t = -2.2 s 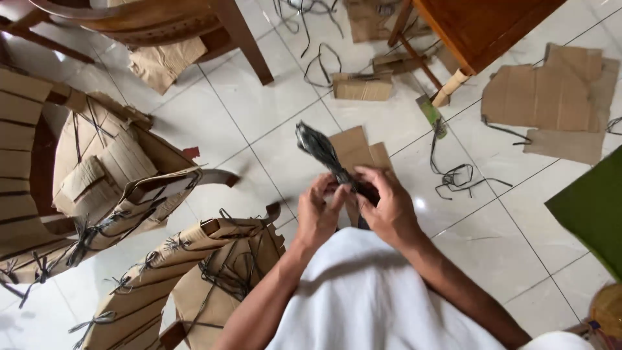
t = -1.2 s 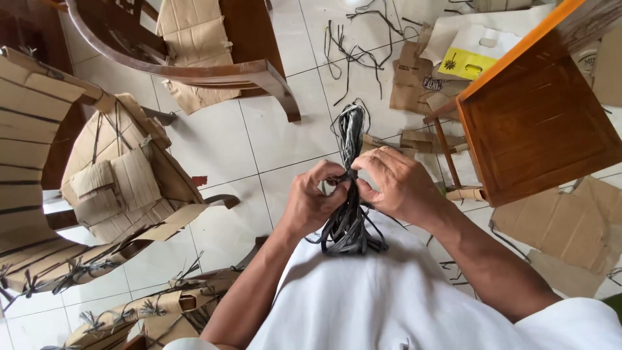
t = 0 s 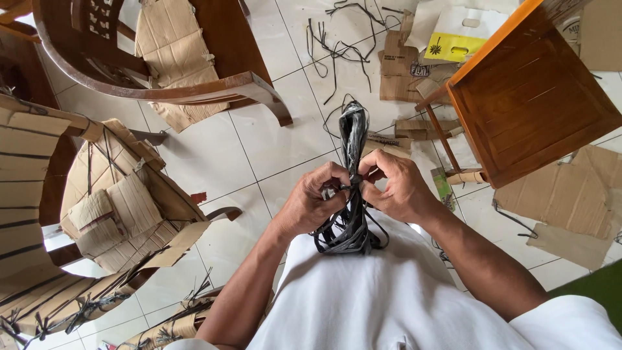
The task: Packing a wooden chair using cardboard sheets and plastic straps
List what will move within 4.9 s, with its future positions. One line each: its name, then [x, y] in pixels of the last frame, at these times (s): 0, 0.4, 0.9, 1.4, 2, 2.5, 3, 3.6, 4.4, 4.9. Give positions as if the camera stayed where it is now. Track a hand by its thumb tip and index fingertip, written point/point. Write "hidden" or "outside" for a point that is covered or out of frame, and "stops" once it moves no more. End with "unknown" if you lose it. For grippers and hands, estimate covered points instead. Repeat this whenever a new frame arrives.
left hand: [348, 196]/[351, 185] [344, 195]/[347, 181] [339, 190]/[342, 177] [342, 193]/[343, 179] [349, 193]/[351, 179] [345, 199]/[346, 184] [340, 197]/[343, 183] [361, 196]/[358, 166] [357, 206]/[356, 177] [343, 193]/[349, 184]
right hand: [362, 184]/[361, 174] [357, 176]/[354, 172] [360, 175]/[348, 166] [362, 169]/[362, 160] [375, 170]/[367, 162] [370, 177]/[372, 171] [380, 170]/[379, 165] [369, 182]/[364, 175] [367, 170]/[365, 168] [366, 177]/[365, 168]

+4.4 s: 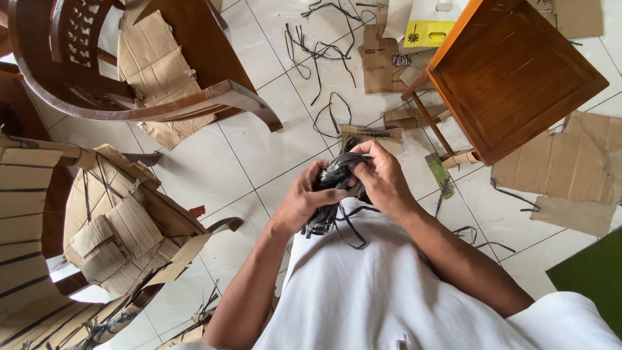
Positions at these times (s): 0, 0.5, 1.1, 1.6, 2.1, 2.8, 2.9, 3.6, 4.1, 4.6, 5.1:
bundle of black plastic strap: [337, 175] [338, 177] [334, 179] [332, 180] [325, 181] [339, 172] [345, 170] [349, 151] [340, 155] [355, 151] [335, 152]
left hand: [342, 195]/[339, 167] [328, 185]/[333, 175] [333, 198]/[330, 165] [317, 194]/[317, 156] [324, 187]/[321, 174] [301, 177]/[290, 172] [305, 176]/[293, 168] [341, 146]/[340, 154] [315, 127]/[326, 132] [332, 170]/[333, 126] [325, 139]/[328, 136]
right hand: [347, 159]/[345, 157] [348, 165]/[346, 157] [351, 161]/[352, 141] [344, 163]/[340, 175] [343, 158]/[339, 164] [376, 132]/[367, 140] [377, 130]/[366, 135] [358, 155]/[369, 157] [386, 91]/[382, 106] [390, 98]/[380, 106] [367, 111]/[357, 128]

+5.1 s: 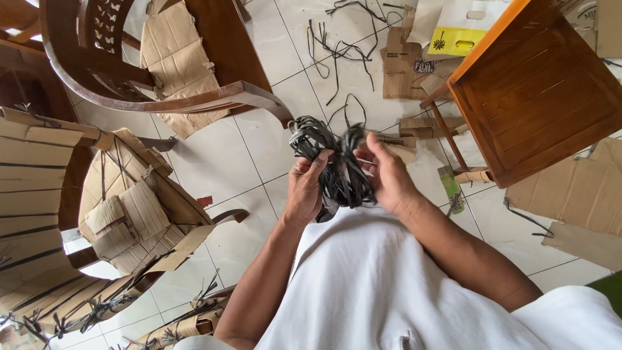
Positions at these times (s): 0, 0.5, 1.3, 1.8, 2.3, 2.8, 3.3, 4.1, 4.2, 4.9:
bundle of black plastic strap: [335, 167] [337, 163] [340, 143] [337, 140] [291, 117] [218, 82] [179, 35] outside outside outside
left hand: [326, 154]/[330, 151] [324, 159]/[328, 164] [289, 153]/[296, 158] [275, 150]/[281, 158] [232, 100]/[251, 110] [145, 77]/[179, 77] [89, 13]/[127, 35] outside outside outside
right hand: [372, 130]/[361, 144] [348, 154]/[346, 153] [369, 138]/[363, 143] [379, 140]/[377, 146] [376, 150]/[365, 154] [487, 90]/[477, 97] [472, 72]/[468, 74] outside outside outside

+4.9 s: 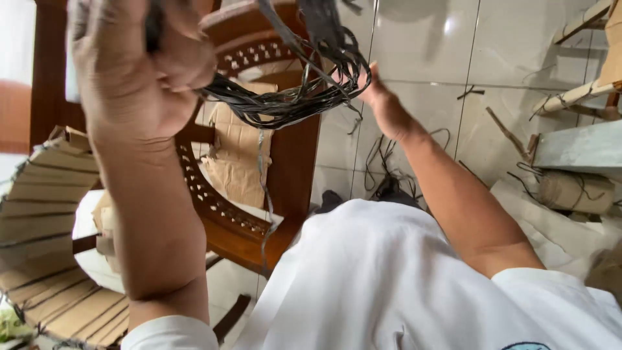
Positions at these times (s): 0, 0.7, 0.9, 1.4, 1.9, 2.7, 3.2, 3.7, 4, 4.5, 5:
bundle of black plastic strap: [282, 92] [154, 66] [148, 52] [161, 56] [218, 41] [201, 40] [324, 87] [347, 99] [350, 103] [359, 97] [361, 96]
left hand: outside/[172, 25] outside/[116, 11] [77, 1]/[103, 7] [74, 13]/outside outside [134, 6]/outside [328, 81]/[324, 3] [268, 73]/[262, 80] [333, 89]/[329, 99] [301, 90]/[290, 107] [315, 88]/[304, 102]
right hand: [376, 65]/[335, 58] [460, 31]/[450, 45] [507, 13]/[491, 34] [570, 30]/[564, 38] [295, 123]/[296, 87] [430, 14]/[417, 39] [380, 52]/[377, 79] outside [487, 76]/[508, 25] [584, 29]/[584, 22] [548, 23]/[534, 46]

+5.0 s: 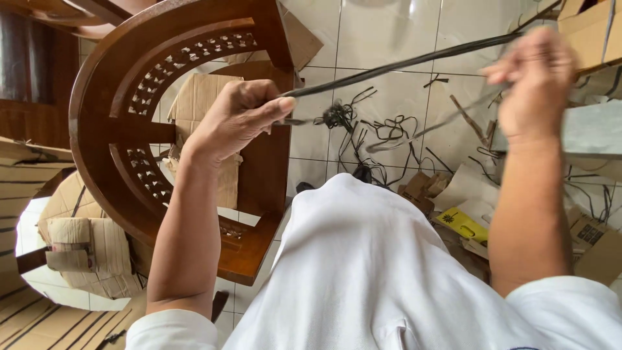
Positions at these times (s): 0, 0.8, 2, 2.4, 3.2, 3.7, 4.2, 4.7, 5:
bundle of black plastic strap: [340, 112] [354, 115] outside outside outside outside outside outside outside
left hand: [293, 108]/[280, 121] [338, 103]/[331, 119] [231, 65]/[238, 54] [353, 20]/[343, 0] [367, 19]/[366, 41] [233, 70]/[230, 67] outside outside outside
right hand: [522, 38]/[509, 61] [500, 34]/[536, 8] outside outside outside outside outside outside outside

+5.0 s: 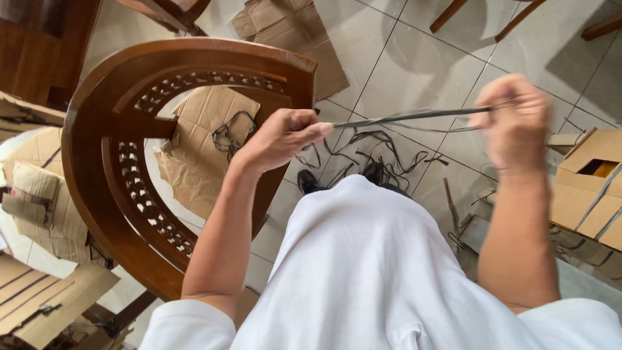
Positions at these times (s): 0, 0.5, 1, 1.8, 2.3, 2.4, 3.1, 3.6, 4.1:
bundle of black plastic strap: [367, 131] [359, 135] [364, 156] [370, 140] [352, 134] [344, 132] [312, 125] [376, 138] [383, 146]
left hand: [330, 128]/[322, 145] [331, 122]/[321, 141] [360, 134]/[353, 149] [340, 139]/[343, 135] [313, 97]/[320, 97] [293, 87]/[299, 88] [79, 138]/[89, 138] [351, 136]/[347, 147] [376, 140]/[366, 148]
right hand: [484, 94]/[484, 102] [461, 105]/[457, 115] [370, 128]/[369, 140] [433, 105]/[421, 133] [409, 122]/[410, 150] [410, 126]/[412, 154] [586, 102]/[570, 120] [499, 99]/[491, 116] [404, 142]/[411, 119]

